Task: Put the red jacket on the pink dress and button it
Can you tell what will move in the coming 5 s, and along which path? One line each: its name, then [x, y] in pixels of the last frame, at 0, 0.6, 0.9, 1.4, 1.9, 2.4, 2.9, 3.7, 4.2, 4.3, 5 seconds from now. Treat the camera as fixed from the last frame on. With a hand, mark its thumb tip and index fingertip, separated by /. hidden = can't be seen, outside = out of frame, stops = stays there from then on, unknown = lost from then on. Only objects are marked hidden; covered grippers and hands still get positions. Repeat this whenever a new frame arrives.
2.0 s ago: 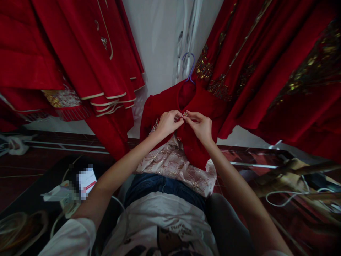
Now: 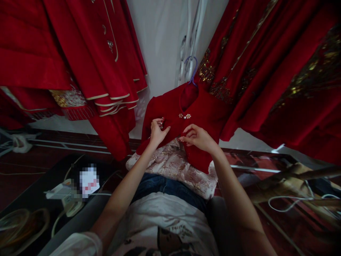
left hand: [168, 127]/[162, 121] [166, 124]/[165, 121] [165, 123]/[165, 121] [158, 129]/[158, 128] [156, 141]/[153, 138] [161, 145]/[161, 141] [163, 144]/[162, 141] [160, 141]/[159, 137] [164, 143]/[163, 142] [164, 143]/[163, 143] [165, 122]/[167, 122]
right hand: [181, 138]/[185, 133] [168, 122]/[167, 121] [168, 122]/[167, 120] [179, 131]/[176, 130] [177, 145]/[178, 139] [170, 144]/[173, 137] [166, 142]/[163, 139] [174, 137]/[171, 133] [181, 132]/[178, 130] [182, 131]/[178, 129] [188, 129]/[184, 127]

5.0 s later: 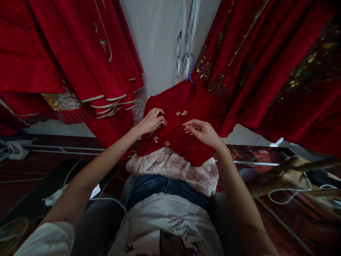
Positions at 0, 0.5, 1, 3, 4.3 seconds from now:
red jacket: [180, 122] [183, 122] [184, 122] [187, 96] [162, 116]
pink brocade dress: [173, 166] [173, 166] [173, 166] [179, 148] [178, 151]
left hand: [164, 122]/[166, 121] [166, 120]/[168, 120] [175, 118]/[176, 113] [167, 98]/[165, 94] [148, 122]/[147, 123]
right hand: [187, 128]/[183, 126] [194, 125]/[190, 123] [196, 125]/[192, 122] [220, 93]/[220, 98] [226, 115]/[222, 119]

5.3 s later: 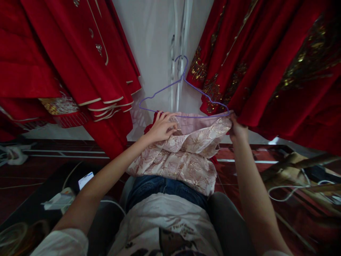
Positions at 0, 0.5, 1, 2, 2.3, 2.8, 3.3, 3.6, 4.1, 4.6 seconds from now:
red jacket: [155, 119] [155, 119] [155, 119] [155, 119] [155, 119] [155, 119] [148, 131] [138, 126] [154, 122] [150, 120]
pink brocade dress: [178, 154] [179, 153] [178, 152] [175, 150] [174, 149] [175, 149] [175, 149] [175, 148] [181, 151] [172, 163]
left hand: [175, 131]/[176, 130] [172, 130]/[173, 130] [175, 129]/[174, 128] [134, 110]/[135, 112] [138, 103]/[138, 106] unknown
right hand: [231, 115]/[233, 116] [240, 113]/[239, 114] unknown

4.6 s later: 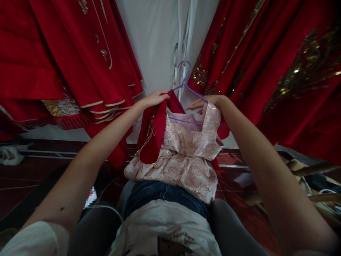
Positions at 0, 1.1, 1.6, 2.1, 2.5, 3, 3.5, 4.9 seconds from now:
red jacket: [153, 127] [181, 106] [186, 129] [186, 123] [180, 125] [180, 125] [181, 127] [178, 127]
left hand: [168, 96]/[167, 100] [168, 101]/[167, 103] [170, 107]/[169, 104] [177, 125]/[178, 119] [176, 124]/[174, 122] [175, 125]/[176, 123] [179, 125]/[179, 124] [174, 132]/[176, 134]
right hand: [189, 104]/[188, 105] [237, 111]/[233, 106] [186, 123]/[185, 120] [183, 125]/[184, 118] [181, 124]/[183, 119] [180, 122]/[182, 120] [183, 123]/[181, 116] [174, 137]/[180, 128]

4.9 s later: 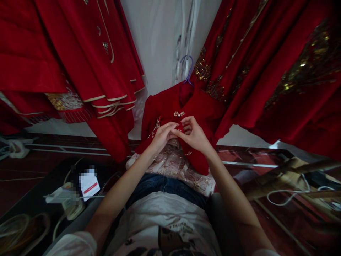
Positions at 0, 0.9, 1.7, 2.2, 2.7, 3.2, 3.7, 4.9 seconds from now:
left hand: [175, 126]/[177, 128] [163, 124]/[159, 120] [162, 121]/[161, 119] [163, 131]/[159, 119] [156, 141]/[160, 135] [172, 155]/[174, 141] [162, 147]/[164, 140] [166, 148]/[166, 140]
right hand: [176, 131]/[182, 123] [176, 125]/[181, 119] [164, 119]/[163, 116] [167, 123]/[165, 121] [173, 144]/[176, 137] [184, 137]/[185, 133] [167, 144]/[170, 138] [171, 142]/[169, 137]

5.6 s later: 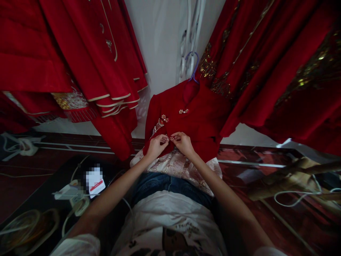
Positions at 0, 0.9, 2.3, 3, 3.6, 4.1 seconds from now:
left hand: [168, 141]/[169, 139] [168, 142]/[168, 140] [166, 121]/[168, 119] [172, 117]/[172, 117] [188, 113]/[189, 113] [178, 109]/[175, 109]
right hand: [173, 139]/[171, 136] [172, 138]/[170, 136] [192, 123]/[188, 121] [191, 124]/[188, 122] [198, 118]/[195, 117] [187, 101]/[205, 97]

